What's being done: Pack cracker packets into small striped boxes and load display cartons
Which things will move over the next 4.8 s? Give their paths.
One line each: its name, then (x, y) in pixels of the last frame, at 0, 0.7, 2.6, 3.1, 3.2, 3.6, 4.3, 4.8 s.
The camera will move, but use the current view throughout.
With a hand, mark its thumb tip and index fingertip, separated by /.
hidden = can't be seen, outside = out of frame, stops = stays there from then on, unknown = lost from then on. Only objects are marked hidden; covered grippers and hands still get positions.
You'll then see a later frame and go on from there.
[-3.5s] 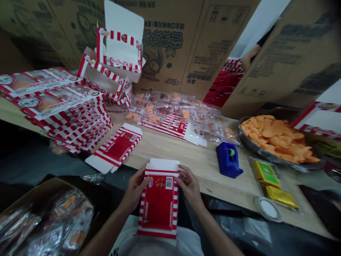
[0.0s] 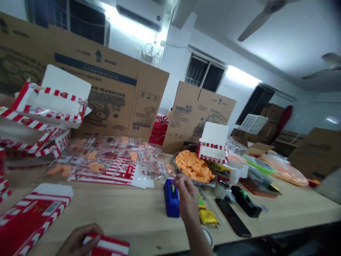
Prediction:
small red-and-white striped box: (107, 248) outside hidden hidden (94, 245) (82, 237) (83, 241) (85, 246)
clear cracker packet: (163, 169) (163, 169) hidden (157, 160) (155, 162) (145, 178) (134, 206) (136, 209)
left hand: (102, 233)/(102, 239) (101, 246)/(101, 250) unknown
right hand: (180, 180)/(177, 183) outside/(111, 237) unknown

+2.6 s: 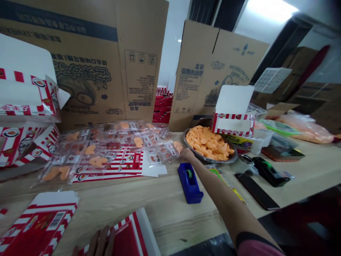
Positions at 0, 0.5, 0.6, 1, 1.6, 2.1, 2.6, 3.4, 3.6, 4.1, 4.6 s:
small red-and-white striped box: hidden hidden (114, 249) (96, 253) outside outside outside outside outside outside outside
clear cracker packet: hidden (164, 145) (163, 148) (153, 175) (145, 210) (150, 211) hidden hidden hidden hidden hidden

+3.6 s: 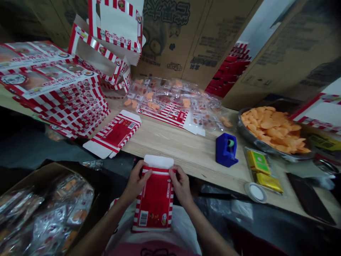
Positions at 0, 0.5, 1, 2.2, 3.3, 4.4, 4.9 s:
small red-and-white striped box: (155, 196) (154, 199) (154, 196) (156, 197) (161, 199) (162, 202) (159, 197)
left hand: (152, 172)/(149, 168) (150, 170)/(148, 168) (150, 165)/(151, 168) (151, 171)/(151, 170) (164, 172)/(160, 170) (168, 176)/(165, 176) (161, 176)/(160, 166)
right hand: (170, 171)/(169, 172) (166, 169)/(166, 170) (165, 167)/(167, 169) (175, 173)/(174, 166) (227, 161)/(229, 169) (169, 179)/(172, 173) (162, 177)/(163, 175)

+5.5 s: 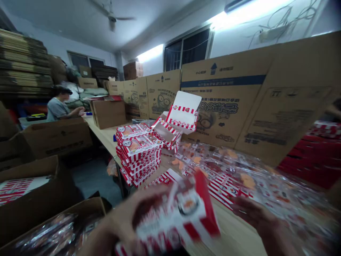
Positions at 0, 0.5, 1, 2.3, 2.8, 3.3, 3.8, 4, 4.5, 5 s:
small red-and-white striped box: (170, 217) (141, 138) stops
small red-and-white striped box: (164, 181) (160, 191) (162, 193) outside outside outside outside outside outside outside
left hand: (141, 249)/(168, 187) (152, 149)/(146, 134) (164, 206)/(153, 176) outside outside outside outside outside outside outside
right hand: (259, 213)/(234, 200) (176, 183)/(177, 184) (164, 170)/(168, 172) outside outside outside outside outside outside outside

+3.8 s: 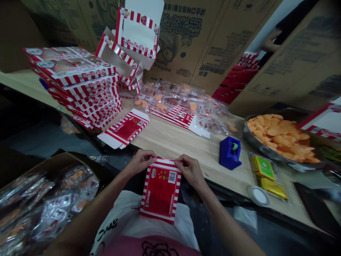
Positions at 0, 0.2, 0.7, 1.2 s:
small red-and-white striped box: (161, 190) (163, 188) (171, 184) (172, 185)
right hand: (175, 161)/(175, 164) (176, 162)/(176, 165) (179, 163)/(180, 167) (211, 161)/(213, 154)

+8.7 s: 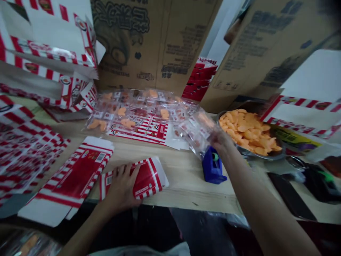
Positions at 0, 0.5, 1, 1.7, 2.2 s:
small red-and-white striped box: (133, 179) (129, 182) (132, 184) (140, 204) outside
clear cracker packet: hidden (183, 176) (169, 172) hidden hidden
left hand: (137, 194)/(138, 165) (136, 196)/(134, 166) (139, 204)/(140, 169) (147, 202)/(131, 173) (136, 217)/(136, 212)

